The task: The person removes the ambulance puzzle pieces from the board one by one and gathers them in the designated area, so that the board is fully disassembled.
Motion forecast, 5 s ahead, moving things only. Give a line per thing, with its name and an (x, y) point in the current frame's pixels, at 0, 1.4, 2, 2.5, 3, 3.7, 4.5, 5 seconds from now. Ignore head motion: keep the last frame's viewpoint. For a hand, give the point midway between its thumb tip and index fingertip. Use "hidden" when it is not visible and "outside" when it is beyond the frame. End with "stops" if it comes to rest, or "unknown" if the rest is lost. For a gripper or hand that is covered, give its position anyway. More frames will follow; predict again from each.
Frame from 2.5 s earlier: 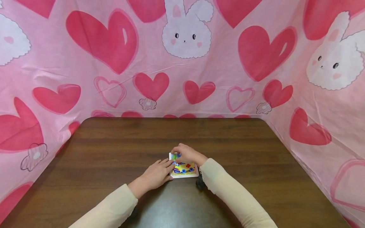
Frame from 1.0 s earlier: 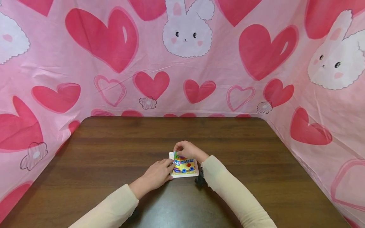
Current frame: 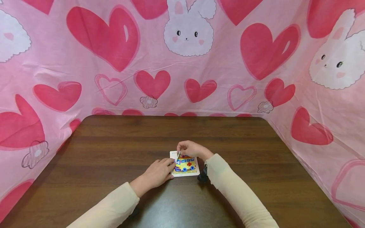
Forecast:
green corner puzzle piece: (179, 155) (178, 154) (177, 150) (202, 145) (211, 147) stops
right hand: (179, 154) (178, 154) (180, 150) (203, 143) (211, 145) (212, 147) (206, 141) (192, 144)

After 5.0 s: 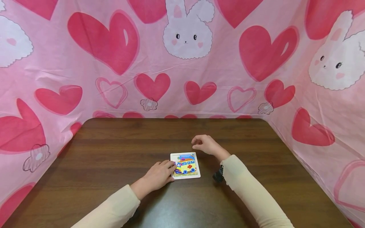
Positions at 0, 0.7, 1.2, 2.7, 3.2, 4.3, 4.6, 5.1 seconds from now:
right hand: (192, 146) (183, 160) (184, 160) (185, 157) (186, 157) (185, 158) stops

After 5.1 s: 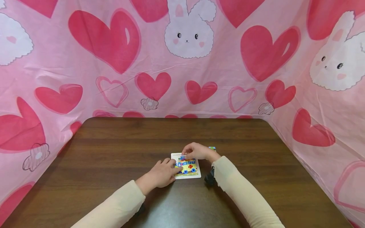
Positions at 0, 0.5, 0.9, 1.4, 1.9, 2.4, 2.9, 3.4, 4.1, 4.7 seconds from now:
blue and orange edge puzzle piece: (184, 157) (183, 157) (183, 156) (184, 156) (184, 155) (191, 150) (208, 144) (222, 148) stops
right hand: (183, 159) (182, 159) (182, 158) (183, 158) (183, 157) (191, 150) (209, 144) (222, 148) (223, 149) (221, 143)

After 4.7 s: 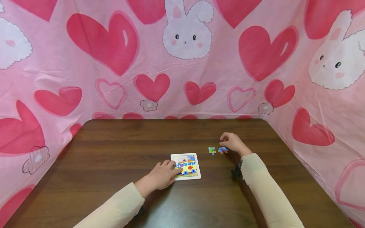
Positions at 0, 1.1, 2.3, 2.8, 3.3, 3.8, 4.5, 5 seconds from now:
right hand: (221, 144) (192, 161) (191, 160) (192, 161) (189, 161) stops

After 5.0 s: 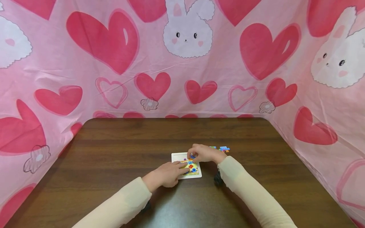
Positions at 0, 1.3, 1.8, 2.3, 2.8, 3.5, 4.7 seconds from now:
light blue corner puzzle piece: (193, 156) (191, 155) (191, 155) (192, 155) (192, 156) (196, 151) (235, 147)
right hand: (191, 163) (189, 159) (191, 157) (193, 158) (192, 158) (196, 153) (235, 147)

